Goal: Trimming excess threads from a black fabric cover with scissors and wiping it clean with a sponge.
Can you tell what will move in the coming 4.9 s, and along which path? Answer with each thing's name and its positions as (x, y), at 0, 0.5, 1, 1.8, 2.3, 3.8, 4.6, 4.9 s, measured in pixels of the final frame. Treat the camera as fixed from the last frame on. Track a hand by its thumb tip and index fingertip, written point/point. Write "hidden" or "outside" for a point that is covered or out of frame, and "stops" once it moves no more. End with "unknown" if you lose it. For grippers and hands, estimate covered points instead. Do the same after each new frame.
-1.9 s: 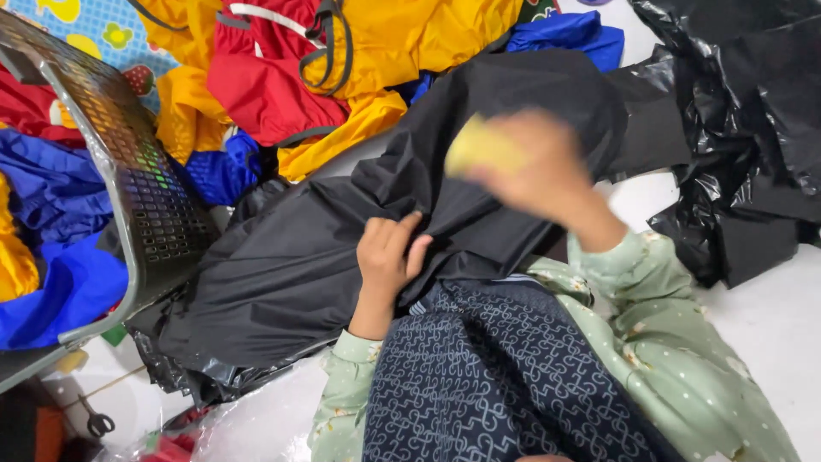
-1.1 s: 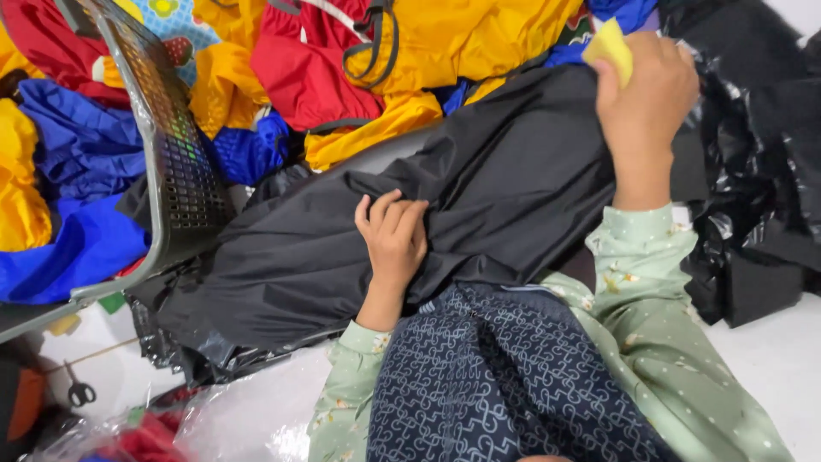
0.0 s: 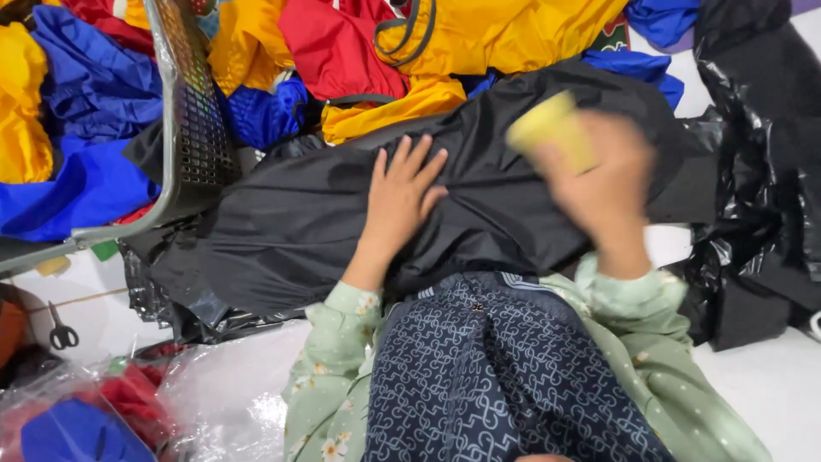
yellow sponge: (552, 131) (486, 202) (197, 249) (171, 259) (453, 158) (442, 224) (300, 240) (465, 233)
black fabric cover: (443, 193) (438, 191) (434, 195) (432, 193) (423, 196) (438, 192) (441, 190) (433, 196)
left hand: (446, 191)/(445, 153) (484, 208)/(483, 176) (207, 250)/(191, 255) (168, 258)/(143, 251) (456, 147)/(450, 132) (445, 220)/(426, 204) (288, 230)/(272, 229) (469, 229)/(469, 208)
right hand: (536, 148)/(572, 127) (493, 172)/(490, 176) (504, 163)/(507, 164) (499, 162)/(499, 159) (499, 165)/(503, 161) stops

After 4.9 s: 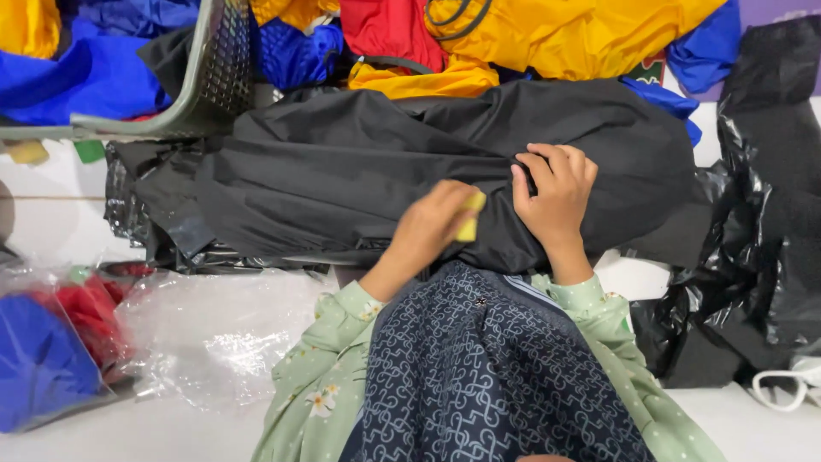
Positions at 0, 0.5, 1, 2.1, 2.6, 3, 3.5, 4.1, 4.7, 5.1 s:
yellow sponge: (468, 216) (245, 193) (277, 217) (489, 187) (609, 141) (518, 128) (408, 207) (394, 201) (409, 215) (526, 124)
black fabric cover: (445, 173) (454, 171) (442, 173) (453, 167) (448, 171) (459, 166) (460, 165) (463, 162) (469, 164) (467, 167)
left hand: (472, 213)/(478, 193) (238, 184)/(199, 179) (274, 208)/(259, 206) (382, 175)/(366, 144) (379, 224)/(379, 224) stops
right hand: (516, 164)/(522, 160) (514, 158)/(520, 156) (509, 160)/(516, 160) (502, 207)/(509, 186) (594, 162)/(627, 130) (528, 152)/(540, 126) (415, 210)/(401, 203) (413, 208)/(414, 200) (407, 227)/(398, 216) (514, 138)/(528, 116)

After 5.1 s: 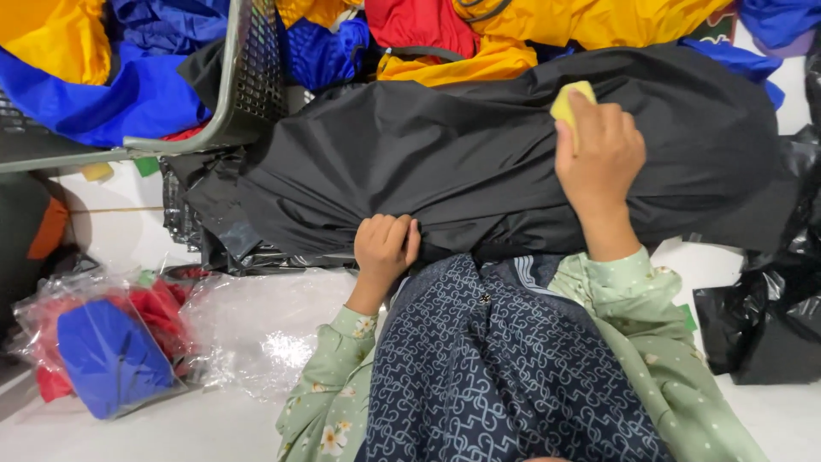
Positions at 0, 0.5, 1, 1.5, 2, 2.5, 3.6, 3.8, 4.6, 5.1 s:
yellow sponge: (572, 105) (548, 124) (449, 217) (469, 191) (637, 102) (606, 86) (463, 196) (558, 115) (597, 108) (600, 113)
black fabric cover: (507, 157) (505, 154) (509, 153) (505, 153) (497, 161) (498, 162) (504, 165) (500, 161) (490, 170) (496, 182)
left hand: (413, 222)/(410, 222) (412, 221)/(409, 221) (411, 222)/(408, 222) (412, 222)/(407, 221) (410, 223)/(405, 228) (412, 225)/(408, 225) (230, 193)/(265, 183) (233, 196)/(257, 186) (227, 190)/(213, 180) (256, 229)/(227, 212)
right hand: (558, 122)/(573, 97) (549, 148)/(563, 142) (452, 229)/(451, 218) (458, 205)/(477, 175) (626, 116)/(670, 62) (601, 101)/(627, 65) (462, 204)/(457, 179) (550, 127)/(577, 93) (592, 113)/(614, 81) (594, 117)/(617, 87)

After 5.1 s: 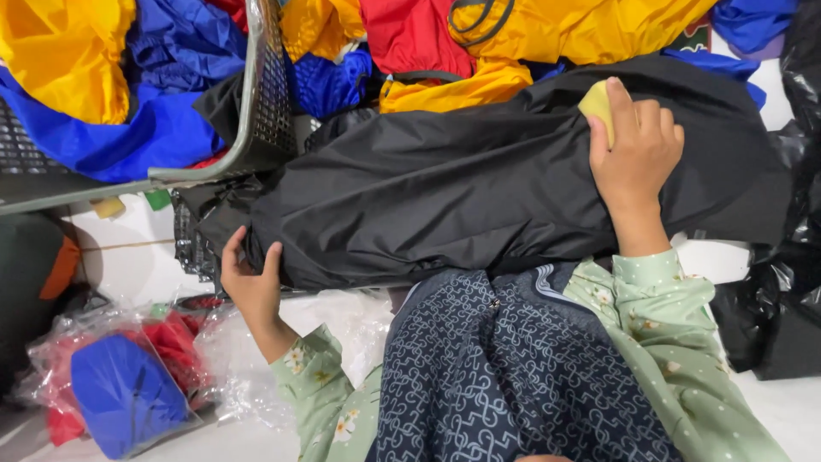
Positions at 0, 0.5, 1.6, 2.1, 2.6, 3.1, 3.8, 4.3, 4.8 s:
yellow sponge: (599, 108) (601, 110) (597, 102) (606, 104) (787, 141) (786, 177) (787, 171) outside outside
black fabric cover: (503, 184) (504, 184) (505, 165) (543, 161) (523, 162) (523, 162) (527, 164) (595, 218) (556, 200)
left hand: (273, 243)/(244, 228) (285, 259)/(255, 242) (263, 172)/(260, 165) (385, 148)/(382, 141) (333, 221)/(306, 201) (316, 206)/(315, 200) (330, 205)/(325, 210) (281, 296)/(286, 278) (278, 238)/(251, 225)
right hand: (594, 113)/(613, 82) (591, 121)/(615, 89) (592, 114)/(611, 78) (605, 114)/(628, 80) (704, 150)/(758, 124) (735, 174)/(748, 191) (744, 176)/(748, 179) unknown

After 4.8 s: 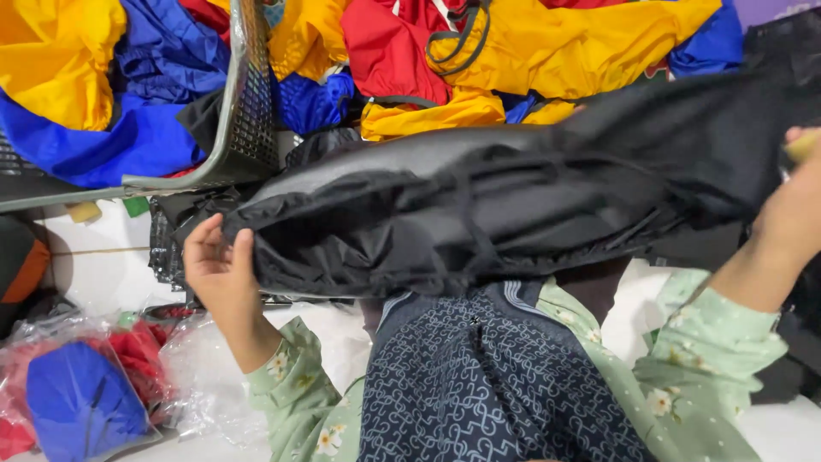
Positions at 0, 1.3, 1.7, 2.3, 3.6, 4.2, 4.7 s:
yellow sponge: (803, 148) hidden hidden hidden (782, 176) (578, 203) (599, 144)
black fabric cover: (513, 205) (382, 88) (485, 115) (468, 147) (465, 186) (464, 190) (453, 191)
left hand: (244, 232)/(218, 218) (147, 248)/(98, 255) (191, 210)/(191, 218) (197, 282)/(153, 264) (551, 210)/(564, 198) (549, 221)/(560, 214) (550, 221)/(553, 221)

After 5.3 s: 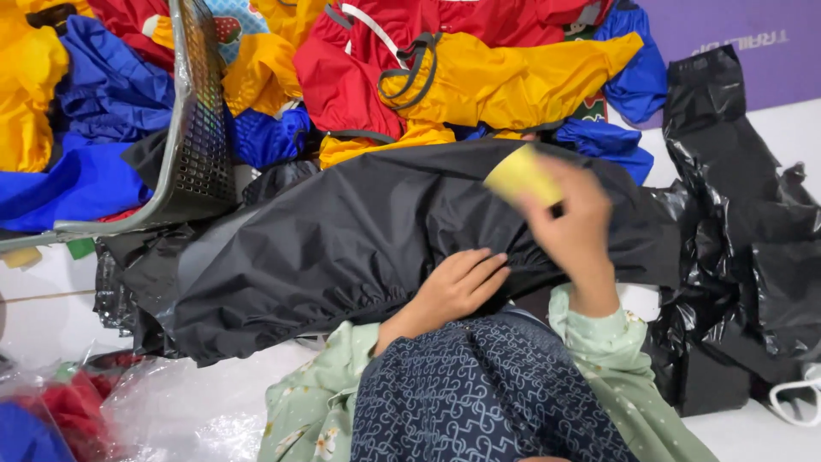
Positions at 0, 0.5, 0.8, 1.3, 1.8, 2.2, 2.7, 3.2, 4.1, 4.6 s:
yellow sponge: (523, 180) (462, 241) (501, 172) (433, 215) (388, 183) (404, 252) (306, 255) (262, 282) (265, 349) (208, 331)
black fabric cover: (417, 234) (418, 234) (415, 235) (399, 235) (400, 236) (418, 232) (407, 230) (408, 231) stops
left hand: (500, 271)/(506, 268) (472, 268)/(477, 265) (466, 277)/(472, 270) (443, 288)/(435, 264) (363, 176)/(356, 173) (391, 254)/(384, 251) (301, 264)/(284, 266) (270, 296)/(240, 299) (274, 361)/(270, 350) (220, 341)/(197, 341)
right hand: (520, 191)/(538, 165) (462, 253)/(459, 223) (503, 185)/(514, 152) (436, 226)/(439, 195) (408, 271)/(418, 198) (410, 278)/(421, 194) (409, 273)/(418, 195) (411, 273)/(419, 198) (409, 268)/(418, 200) (407, 267)/(415, 200)

